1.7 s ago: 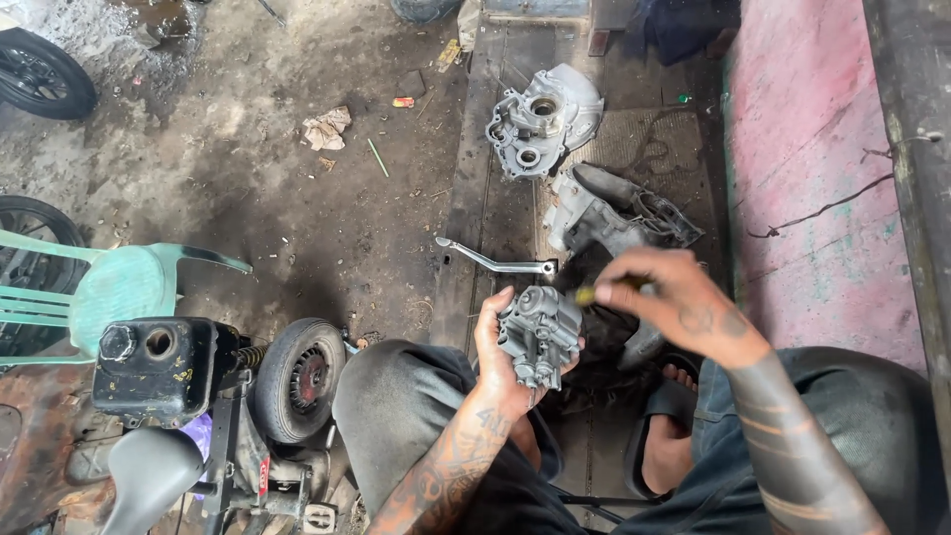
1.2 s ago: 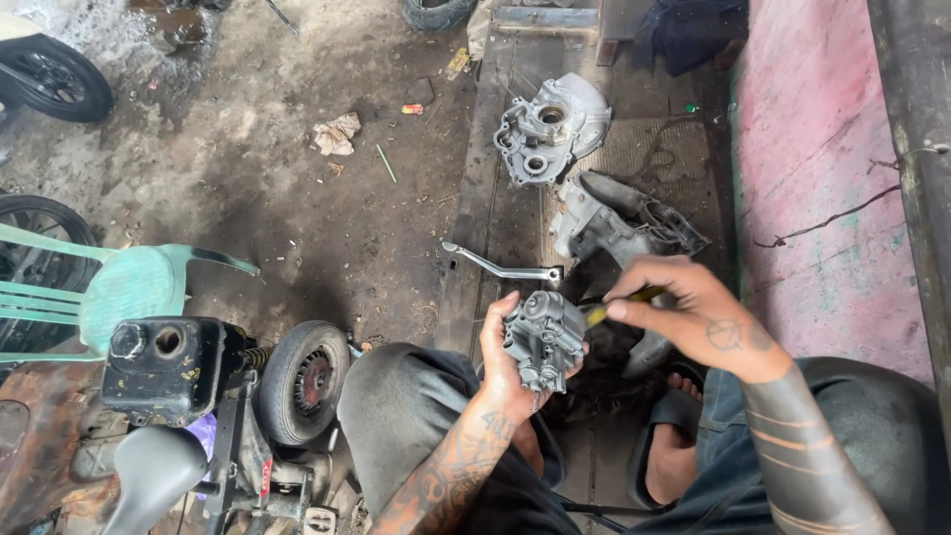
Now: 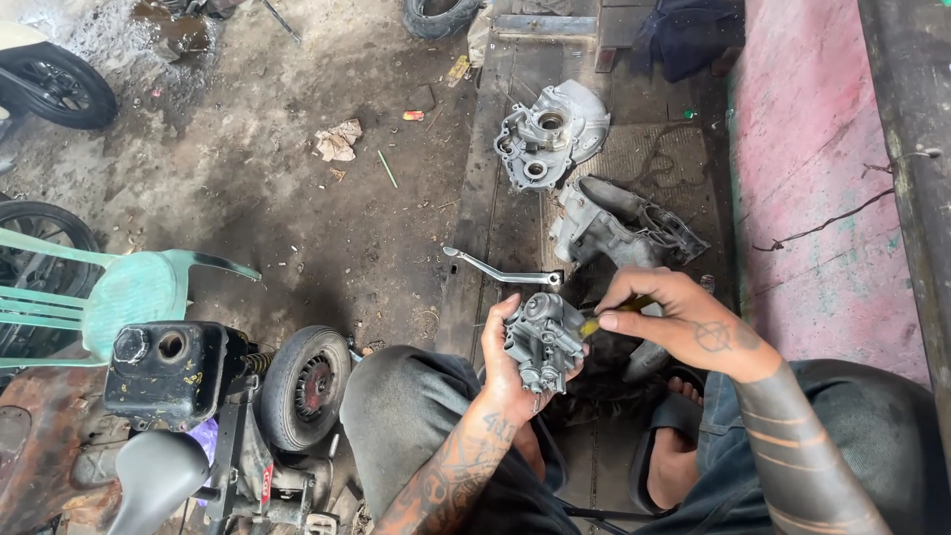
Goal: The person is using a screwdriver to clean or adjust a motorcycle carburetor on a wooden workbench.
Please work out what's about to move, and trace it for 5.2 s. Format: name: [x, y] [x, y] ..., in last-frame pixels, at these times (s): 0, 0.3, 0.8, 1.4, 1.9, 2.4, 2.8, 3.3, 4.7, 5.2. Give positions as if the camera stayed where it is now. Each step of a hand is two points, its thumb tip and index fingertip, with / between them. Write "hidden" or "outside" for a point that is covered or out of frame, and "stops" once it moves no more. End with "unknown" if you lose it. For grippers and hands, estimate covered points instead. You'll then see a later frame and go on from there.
yellow-handled small brush: [636, 305] [638, 304] [645, 289] [646, 292] [650, 288] [638, 298] [642, 297] [638, 300] [635, 307] [645, 293]
right hand: [596, 318]/[604, 320] [598, 312]/[608, 318] [614, 291]/[620, 292] [612, 294]/[620, 301] [611, 289]/[623, 301] [598, 300]/[605, 315] [608, 299]/[617, 314] [600, 302]/[610, 317] [592, 307]/[604, 318] [607, 296]/[618, 306]

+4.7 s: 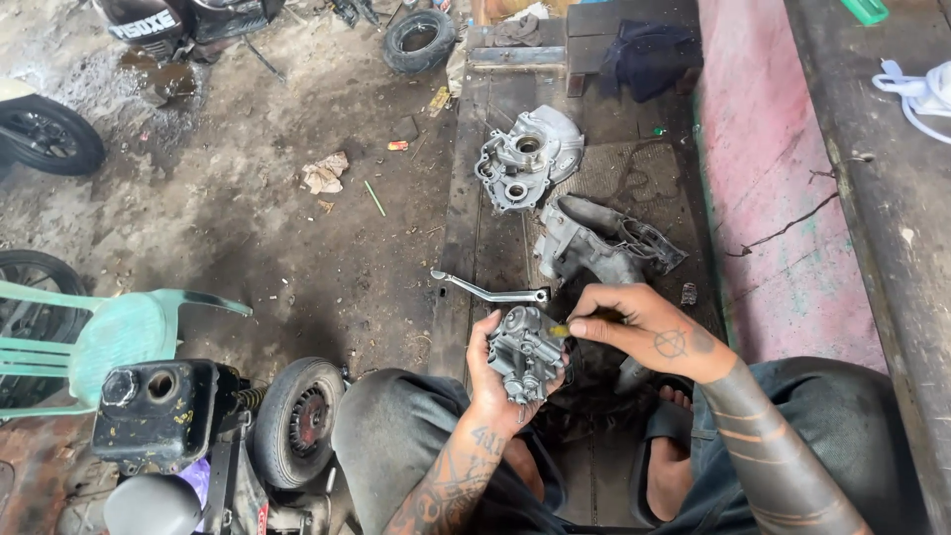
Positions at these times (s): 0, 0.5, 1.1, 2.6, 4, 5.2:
yellow-handled small brush: [606, 317] [616, 303] [615, 306] [622, 298] [611, 311] [609, 303]
right hand: [566, 320]/[579, 330] [580, 309]/[592, 317] [573, 311]/[586, 322] [584, 311]/[592, 317] [578, 329]/[582, 328] [572, 315]/[583, 315]

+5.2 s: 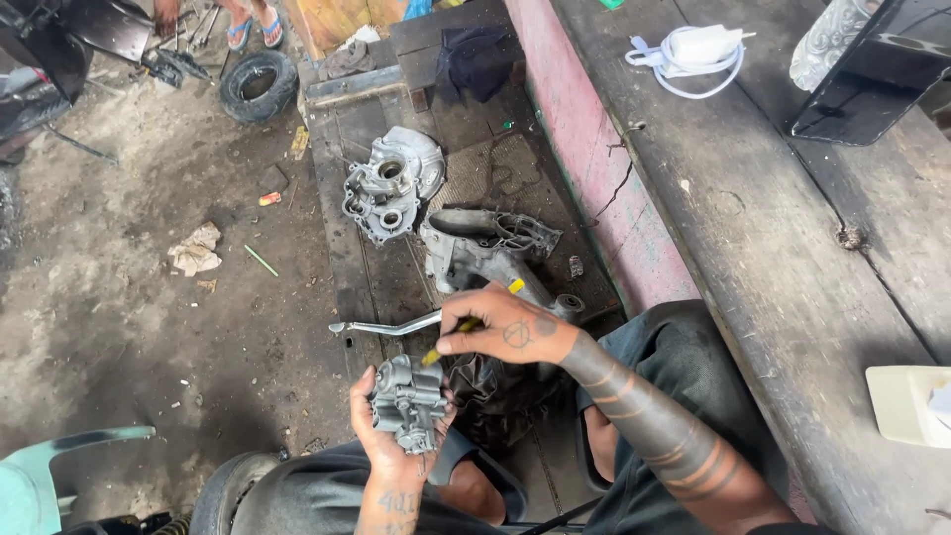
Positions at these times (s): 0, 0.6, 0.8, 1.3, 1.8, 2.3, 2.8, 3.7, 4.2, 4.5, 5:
grey metal carburetor: [409, 403] [408, 406] [409, 407] [414, 408] [415, 408] [415, 407] [428, 416] [424, 418] stops
yellow-handled small brush: [470, 324] [466, 328] [462, 337] [470, 327] [471, 328] [469, 326] [546, 207] [370, 89] [374, 156] [441, 210] [413, 276]
left hand: [371, 368]/[416, 368] [372, 368]/[418, 367] [373, 366]/[419, 367] [379, 368]/[426, 371] [379, 366]/[427, 371] [379, 368]/[430, 369] [390, 374]/[445, 367] [385, 377]/[441, 369] stops
right hand: [437, 349]/[451, 343] [432, 356]/[443, 352] [429, 366]/[443, 361] [438, 355]/[451, 349] [441, 361]/[447, 356] [439, 357]/[452, 352] [540, 189]/[515, 201] [317, 116]/[358, 132] [327, 198]/[329, 185] [398, 261]/[387, 242] [383, 335]/[377, 327]

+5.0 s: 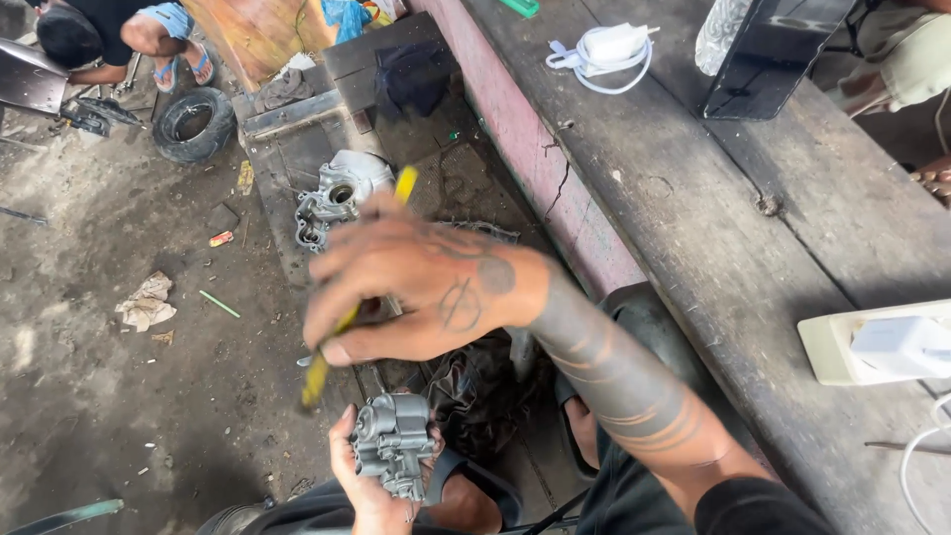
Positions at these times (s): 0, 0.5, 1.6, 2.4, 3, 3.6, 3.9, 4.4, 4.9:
grey metal carburetor: [394, 444] [389, 447] [403, 422] [408, 394] [389, 391] [410, 401] [410, 405] [410, 410] [409, 417]
yellow-handled small brush: [354, 305] [309, 323] [453, 336] [462, 352] [454, 364] [458, 359] [447, 377] stops
left hand: [349, 408]/[405, 394] [343, 419]/[397, 405] [356, 387]/[404, 369] [349, 375]/[386, 346] [328, 368]/[372, 357] [359, 365]/[403, 362] [362, 370]/[417, 366] [361, 377]/[418, 372] [363, 386]/[417, 382]
right hand: [328, 368]/[325, 361] [279, 400]/[306, 393] [425, 376]/[418, 375] [431, 365]/[435, 371] [426, 376]/[435, 387] [428, 382]/[433, 386] [418, 401]/[422, 410] [428, 396]/[435, 404] [419, 406]/[432, 409]

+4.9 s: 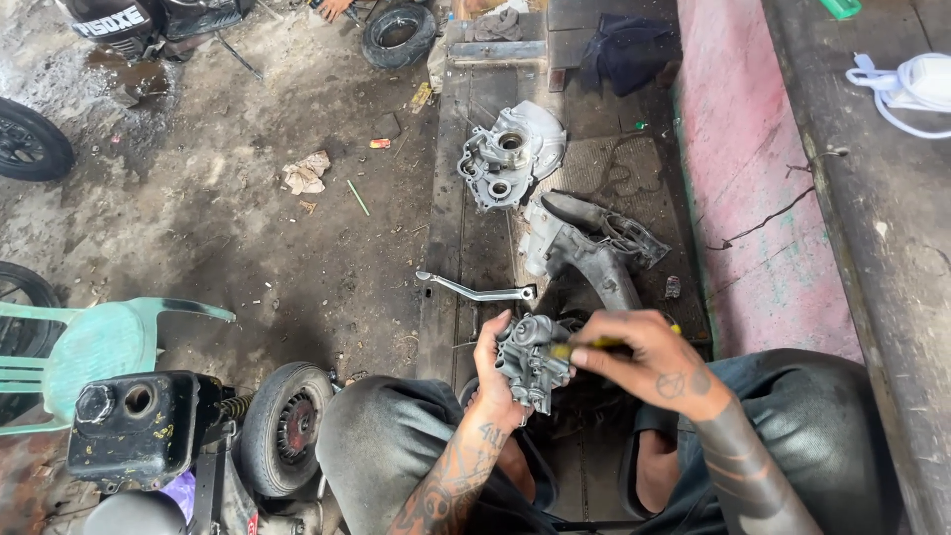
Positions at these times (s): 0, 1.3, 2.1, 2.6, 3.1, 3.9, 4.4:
yellow-handled small brush: [609, 342] [608, 338] [609, 324] [601, 339] [589, 344] [620, 326] [603, 333]
left hand: [505, 313]/[551, 334] [493, 313]/[535, 335] [492, 314]/[532, 340] [489, 317]/[535, 333] [493, 322]/[534, 326] [500, 328]/[550, 337] [491, 324]/[542, 333]
right hand: [570, 353]/[580, 362] [567, 344]/[576, 350] [572, 345]/[579, 343] [563, 347]/[565, 355] [548, 363]/[552, 360] [575, 356]/[577, 354] [570, 349]/[578, 343]

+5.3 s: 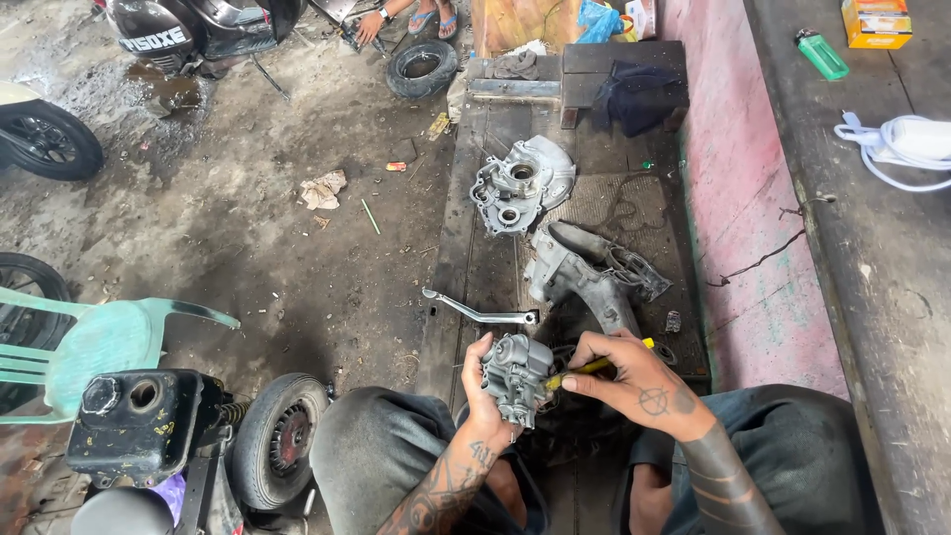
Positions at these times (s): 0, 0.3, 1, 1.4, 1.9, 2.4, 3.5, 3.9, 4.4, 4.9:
grey metal carburetor: [517, 377] [525, 387] [527, 388] [525, 388] [517, 384] [517, 385] [514, 386] [514, 386] [511, 389] [523, 405]
yellow-handled small brush: [596, 364] [599, 356] [595, 360] [609, 358] [606, 362] [607, 366] [596, 377] [602, 367] [604, 350] [606, 344]
left hand: [486, 334]/[532, 353] [496, 342]/[545, 355] [498, 343]/[550, 360] [496, 344]/[547, 360] [489, 339]/[542, 357] [488, 340]/[543, 361] [485, 341]/[533, 358] [489, 340]/[533, 359] [485, 341]/[531, 350] [506, 347]/[544, 362]
right hand: [562, 379]/[578, 382] [564, 367]/[580, 369] [562, 378]/[575, 380] [573, 372]/[585, 375] [566, 371]/[587, 379] [568, 375]/[585, 382] [556, 391]/[565, 391] [563, 377]/[568, 382] [566, 362]/[572, 358] [570, 364]/[571, 361]

